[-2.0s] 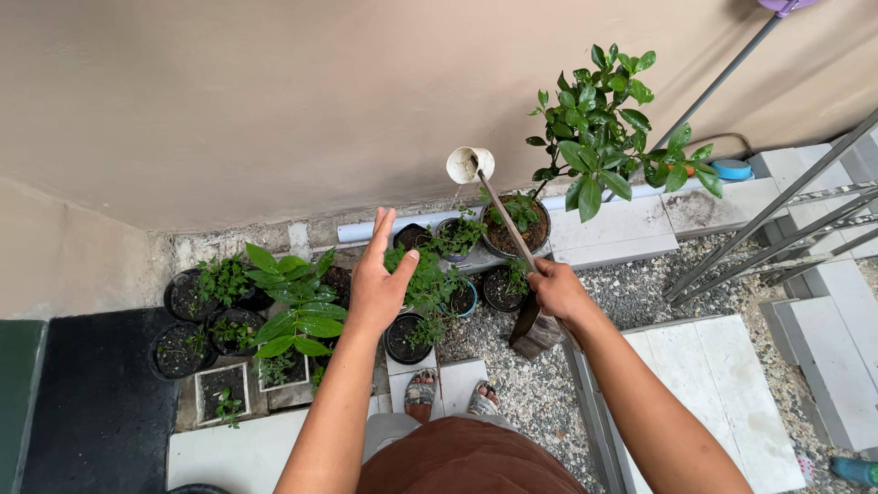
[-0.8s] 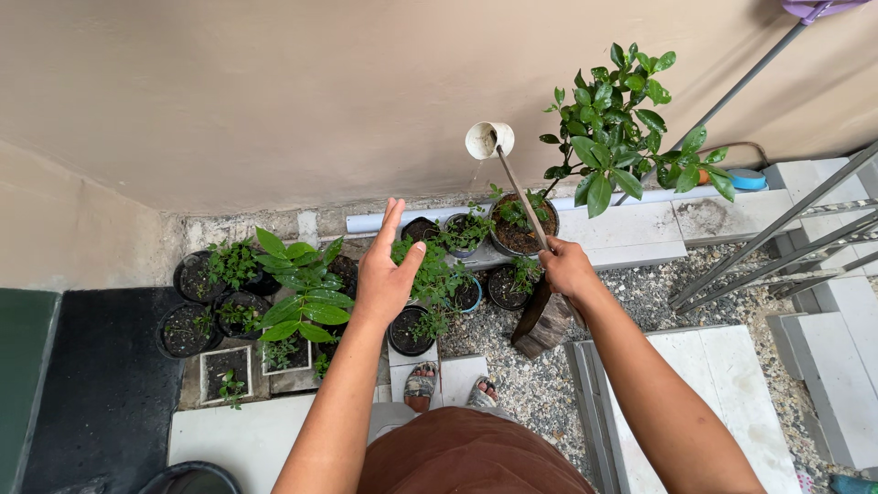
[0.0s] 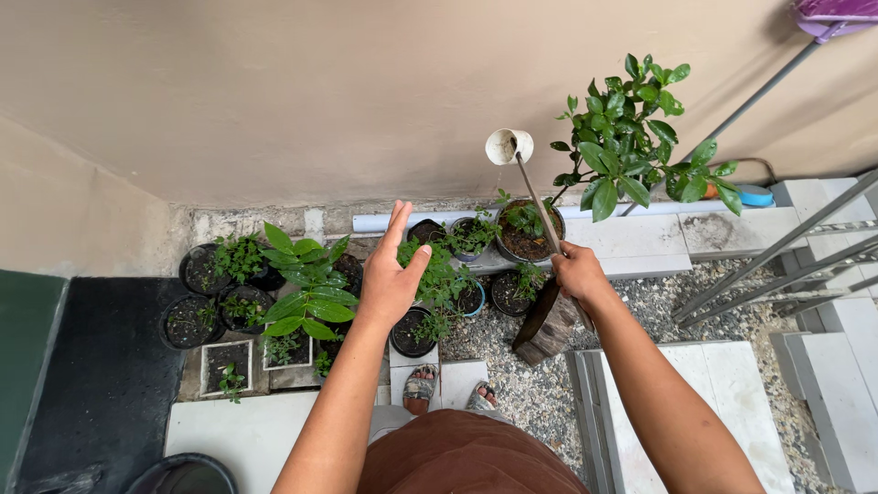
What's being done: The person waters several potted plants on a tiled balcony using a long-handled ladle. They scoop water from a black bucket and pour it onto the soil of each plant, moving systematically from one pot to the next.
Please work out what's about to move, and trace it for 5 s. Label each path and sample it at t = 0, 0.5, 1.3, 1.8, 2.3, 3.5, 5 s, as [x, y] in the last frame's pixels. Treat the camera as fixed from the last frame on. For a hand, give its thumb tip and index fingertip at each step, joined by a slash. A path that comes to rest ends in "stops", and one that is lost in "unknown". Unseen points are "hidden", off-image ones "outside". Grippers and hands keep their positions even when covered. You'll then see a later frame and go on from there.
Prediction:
long-handled ladle with white cup: [538, 203] [518, 204] [487, 214] [498, 230] [463, 251] [435, 303] [455, 305]
left hand: [427, 250]/[406, 202] [419, 253]/[395, 208] [406, 266]/[379, 222] [401, 271]/[375, 228] [373, 295]/[347, 256] [352, 328]/[333, 290] [351, 348]/[329, 295]
right hand: [553, 258]/[556, 244] [540, 258]/[533, 249] [520, 268]/[517, 252] [529, 281]/[525, 268] [497, 310]/[494, 291] [461, 368]/[464, 347] [471, 377]/[478, 354]

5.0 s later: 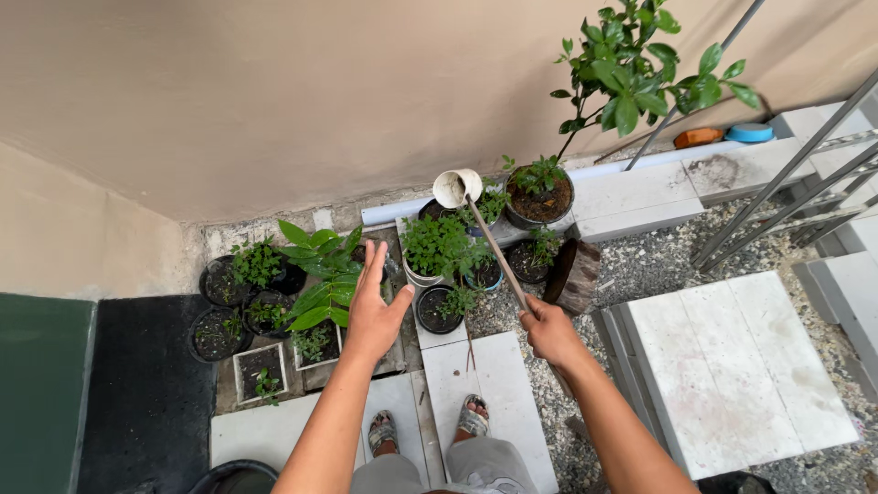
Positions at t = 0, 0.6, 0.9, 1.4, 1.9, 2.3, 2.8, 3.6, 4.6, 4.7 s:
long-handled ladle with white cup: [495, 250] [455, 269] [454, 265] [444, 280] [462, 312] [467, 320] [472, 334] [305, 462] [324, 486] outside
left hand: [409, 290]/[380, 242] [364, 308]/[344, 261] [363, 321]/[348, 274] [372, 300]/[355, 255] [353, 335]/[336, 291] [320, 374]/[299, 332] [279, 467]/[254, 430] outside outside outside
right hand: [522, 315]/[524, 296] [469, 334]/[479, 314] [466, 332]/[480, 312] [455, 342]/[465, 325] [473, 375]/[483, 356] [483, 384]/[490, 363] [491, 392]/[497, 371] [351, 481]/[346, 464] outside/[355, 492] outside

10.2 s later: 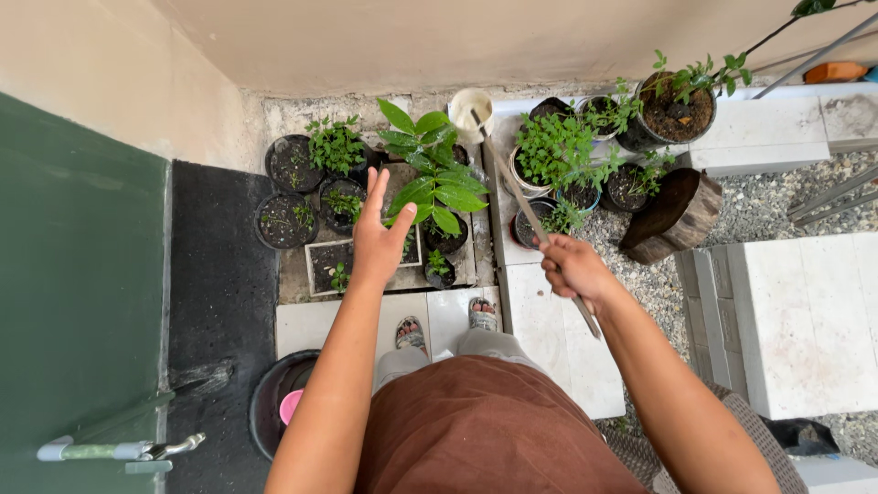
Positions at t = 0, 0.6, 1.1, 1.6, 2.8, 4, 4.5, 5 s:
long-handled ladle with white cup: [510, 181] [519, 187] [506, 152] [498, 210] [491, 227] [401, 231] [349, 207] [338, 190]
left hand: [413, 207]/[385, 168] [406, 198]/[376, 163] [410, 197]/[382, 161] [403, 210]/[377, 176] [348, 237]/[318, 210] [297, 265]/[262, 242] [264, 275]/[230, 254] [261, 270]/[225, 255]
right hand: [544, 245]/[536, 249] [554, 253]/[546, 251] [532, 217]/[526, 218] [534, 272]/[523, 270] [534, 292]/[524, 291] [459, 282]/[451, 282] [404, 250]/[402, 253] [398, 227]/[395, 230]

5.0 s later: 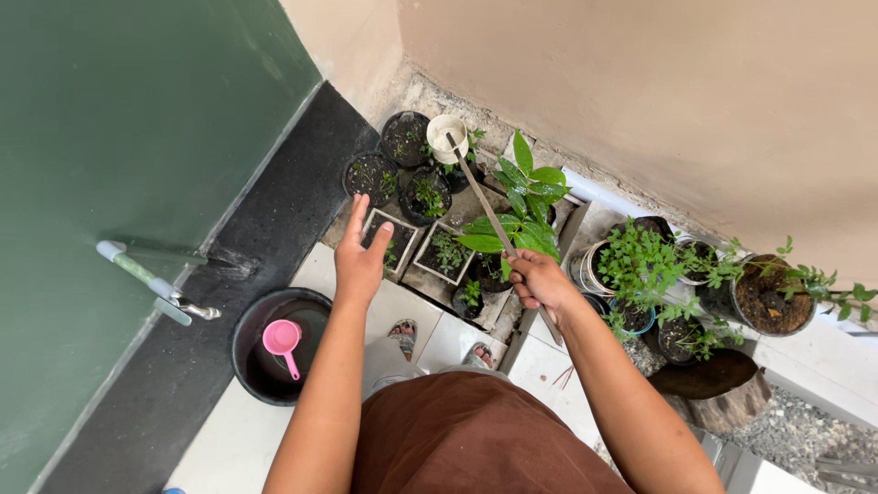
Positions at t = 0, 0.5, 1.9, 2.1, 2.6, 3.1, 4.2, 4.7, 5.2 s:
long-handled ladle with white cup: [481, 199] [485, 178] [508, 111] [515, 115] [506, 132] [515, 112] [512, 110] [516, 138] [515, 119]
left hand: [388, 227]/[366, 196] [391, 209]/[368, 180] [365, 142]/[349, 116] [364, 142]/[350, 115] [364, 146]/[351, 120] [360, 159]/[347, 133] [363, 151]/[342, 120] [371, 153]/[354, 122] [370, 154]/[353, 124]
right hand: [511, 260]/[505, 260] [515, 238]/[506, 238] [521, 167]/[517, 172] [527, 169]/[524, 174] [521, 188]/[517, 192] [524, 170]/[522, 170] [516, 169]/[514, 172] [523, 196]/[521, 197] [521, 178]/[522, 181]

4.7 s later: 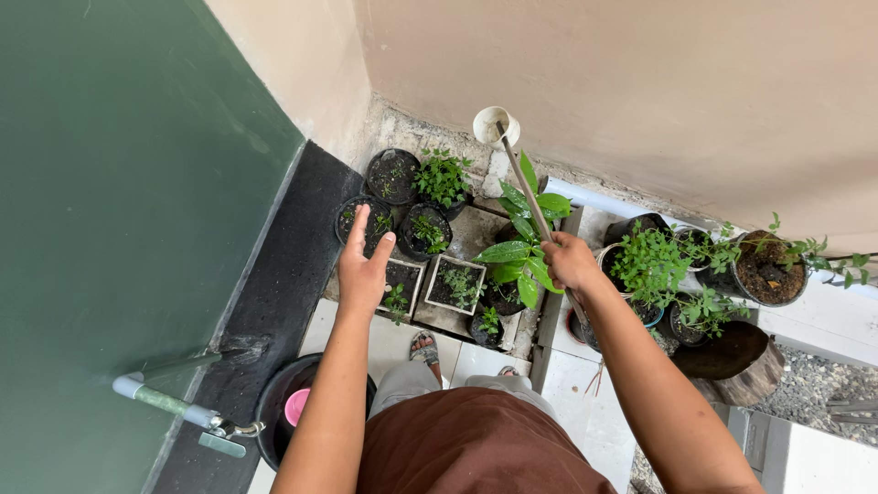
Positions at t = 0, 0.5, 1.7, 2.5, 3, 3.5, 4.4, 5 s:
long-handled ladle with white cup: [525, 188] [522, 169] [531, 178] [533, 174] [486, 165] [457, 133] [422, 193] [421, 220]
left hand: [390, 237]/[366, 206] [391, 240]/[366, 209] [386, 242]/[362, 214] [377, 244]/[355, 217] [367, 248]/[345, 222] [356, 257]/[334, 233] [344, 263]/[322, 240] [347, 252]/[326, 230]
right hand: [543, 245]/[539, 245] [538, 228]/[537, 228] [549, 234]/[548, 235] [551, 232]/[550, 231] [511, 223]/[510, 224] [480, 191]/[482, 192] [461, 251]/[461, 246] [463, 273]/[466, 260]

